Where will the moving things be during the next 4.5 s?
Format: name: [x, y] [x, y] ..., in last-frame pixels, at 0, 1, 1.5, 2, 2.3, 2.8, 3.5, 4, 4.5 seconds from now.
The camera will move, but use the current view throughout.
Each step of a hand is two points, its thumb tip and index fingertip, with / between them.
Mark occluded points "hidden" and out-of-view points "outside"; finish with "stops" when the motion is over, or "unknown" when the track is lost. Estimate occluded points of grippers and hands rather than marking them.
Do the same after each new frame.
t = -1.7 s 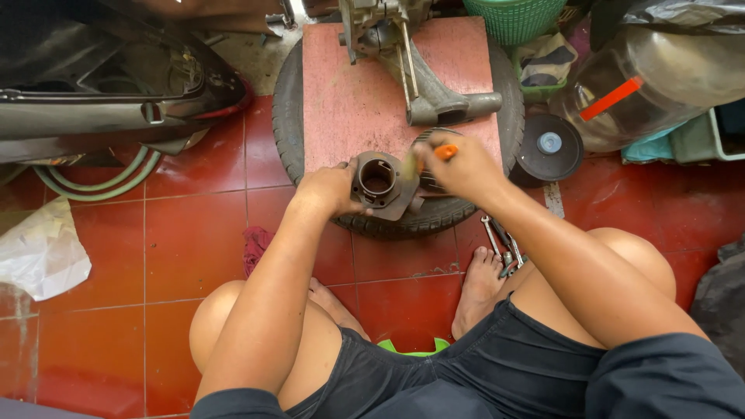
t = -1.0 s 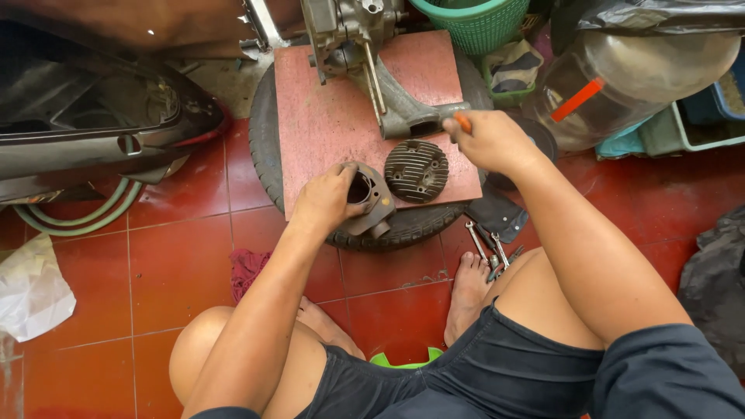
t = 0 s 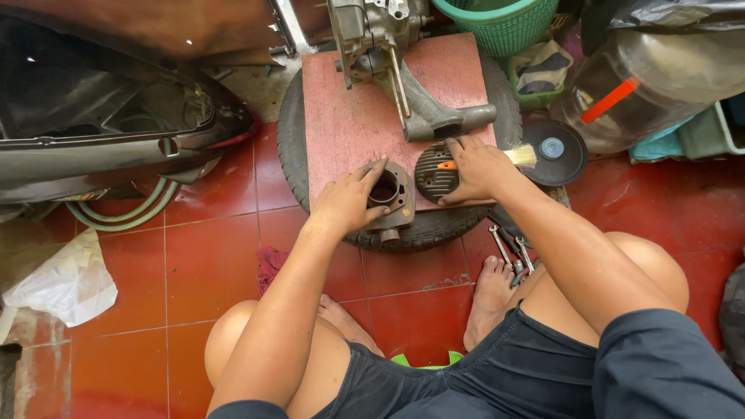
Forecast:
finned metal engine cylinder block: [385, 198] [387, 200] [379, 207] [381, 200] [384, 199] [384, 199] [360, 189] [354, 185] [371, 189]
round finned cylinder head: [440, 173] [495, 167] stops
orange-handled paintbrush: [489, 161] [439, 163] [412, 238] [419, 223] [431, 207] [428, 207] [440, 173] [409, 188] [410, 210]
left hand: [385, 212]/[382, 159] [382, 211]/[386, 168] [381, 212]/[381, 176] [381, 207]/[382, 170] [383, 206]/[383, 168] [382, 205]/[381, 168] [347, 173]/[339, 160] [337, 163]/[332, 154] [366, 167]/[361, 154]
right hand: [442, 204]/[453, 140] [441, 154]/[432, 164] [421, 232]/[415, 234] [418, 218]/[412, 220] [428, 202]/[421, 209] [424, 201]/[418, 205] [437, 173]/[434, 159] [412, 198]/[406, 201] [412, 208]/[400, 208]

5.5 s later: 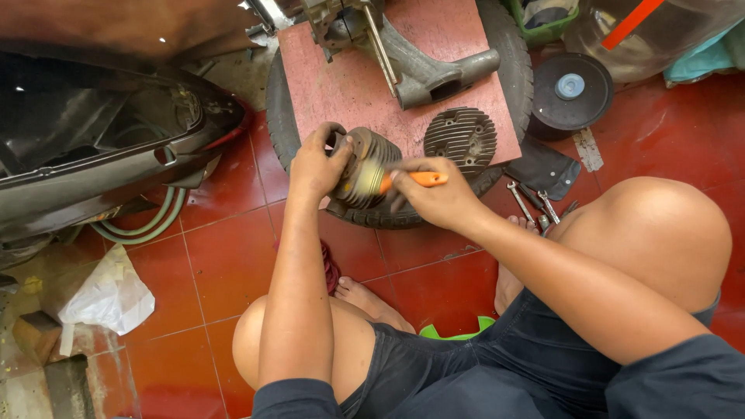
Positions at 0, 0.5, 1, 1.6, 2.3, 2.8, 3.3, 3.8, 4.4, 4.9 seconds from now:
finned metal engine cylinder block: [365, 168] [360, 164] [341, 165] [340, 165] [338, 156] [342, 157] [341, 157] [339, 157] [370, 171] [380, 174]
orange-handled paintbrush: [399, 179] [400, 177] [394, 175] [377, 197] [386, 221] [378, 205] [409, 144] [391, 174] [396, 142] [398, 140]
left hand: [349, 143]/[342, 137] [337, 142]/[333, 134] [312, 146]/[315, 146] [311, 144]/[301, 147] [303, 148]/[301, 159] [305, 148]/[303, 160] [303, 147]/[301, 160] [294, 136]/[306, 152] [331, 146]/[337, 165] [338, 139]/[344, 162]
right hand: [390, 179]/[381, 180] [391, 190]/[387, 192] [392, 182]/[379, 177] [379, 205]/[374, 188] [383, 225]/[378, 216] [379, 220]/[370, 202] [395, 168]/[390, 145] [383, 202]/[378, 172] [385, 166]/[383, 132] [394, 143]/[385, 130]

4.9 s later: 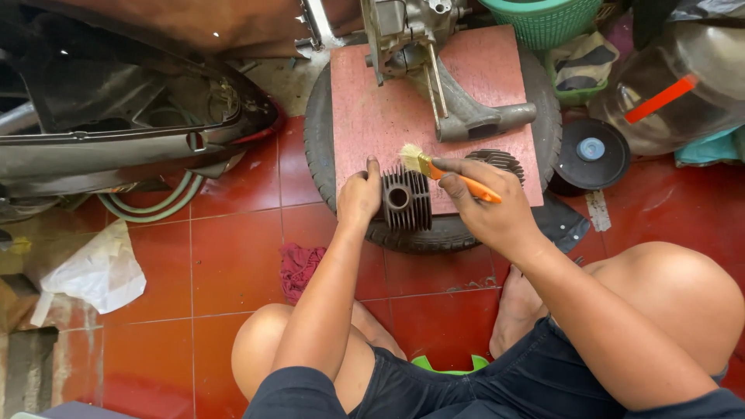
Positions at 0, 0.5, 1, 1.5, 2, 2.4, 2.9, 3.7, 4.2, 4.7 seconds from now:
finned metal engine cylinder block: [405, 200] [403, 190] [398, 196] [395, 195] [392, 192] [395, 196] [397, 195] [408, 201] [437, 188] [403, 198]
orange-handled paintbrush: [446, 176] [449, 211] [439, 224] [432, 251] [448, 231] [471, 183] [464, 182] [429, 182] [475, 167] [481, 171]
left hand: [374, 160]/[371, 181] [371, 156]/[368, 179] [371, 160]/[364, 179] [369, 160]/[363, 182] [370, 159]/[366, 182] [373, 160]/[368, 182] [372, 161]/[368, 181] [386, 160]/[378, 182] [426, 193]/[408, 168] [405, 212]/[401, 179]
right hand: [443, 178]/[434, 164] [447, 195]/[445, 212] [439, 217]/[439, 223] [432, 244]/[435, 245] [448, 220]/[451, 232] [479, 191]/[469, 188] [457, 196]/[453, 187] [410, 221]/[418, 179] [453, 199]/[462, 169] [472, 184]/[469, 174]

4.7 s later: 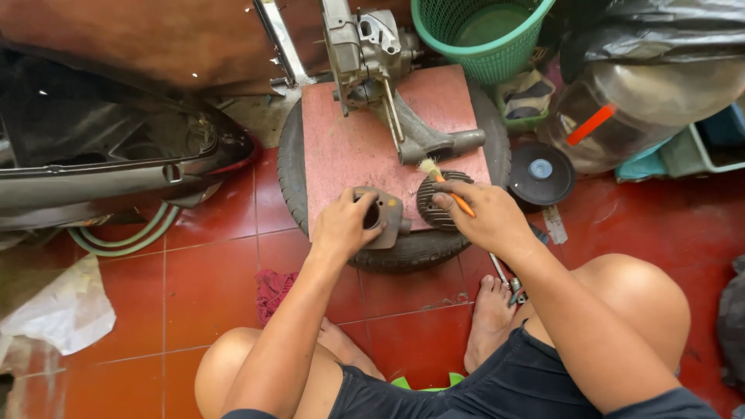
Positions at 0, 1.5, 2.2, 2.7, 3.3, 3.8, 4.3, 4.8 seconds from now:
finned metal engine cylinder block: [378, 216] [376, 222] [375, 218] [378, 220] [381, 219] [363, 218] [344, 232] [338, 243]
round finned cylinder head: [443, 199] [443, 199] [443, 199] [443, 199] [446, 198] [451, 189] [389, 196] [341, 204]
orange-handled paintbrush: [446, 187] [421, 211] [399, 260] [499, 184] [497, 205] [478, 182] [424, 190] [394, 193]
left hand: [381, 229]/[375, 199] [368, 237]/[361, 196] [369, 235]/[358, 195] [362, 234]/[362, 193] [369, 234]/[369, 192] [346, 222]/[339, 193] [350, 188]/[343, 169] [328, 215]/[320, 196]
right hand: [438, 198]/[436, 190] [423, 200]/[413, 206] [399, 245]/[391, 258] [480, 164]/[483, 185] [437, 230]/[448, 175] [442, 207]/[457, 168] [389, 226]/[399, 171] [353, 242]/[342, 183]

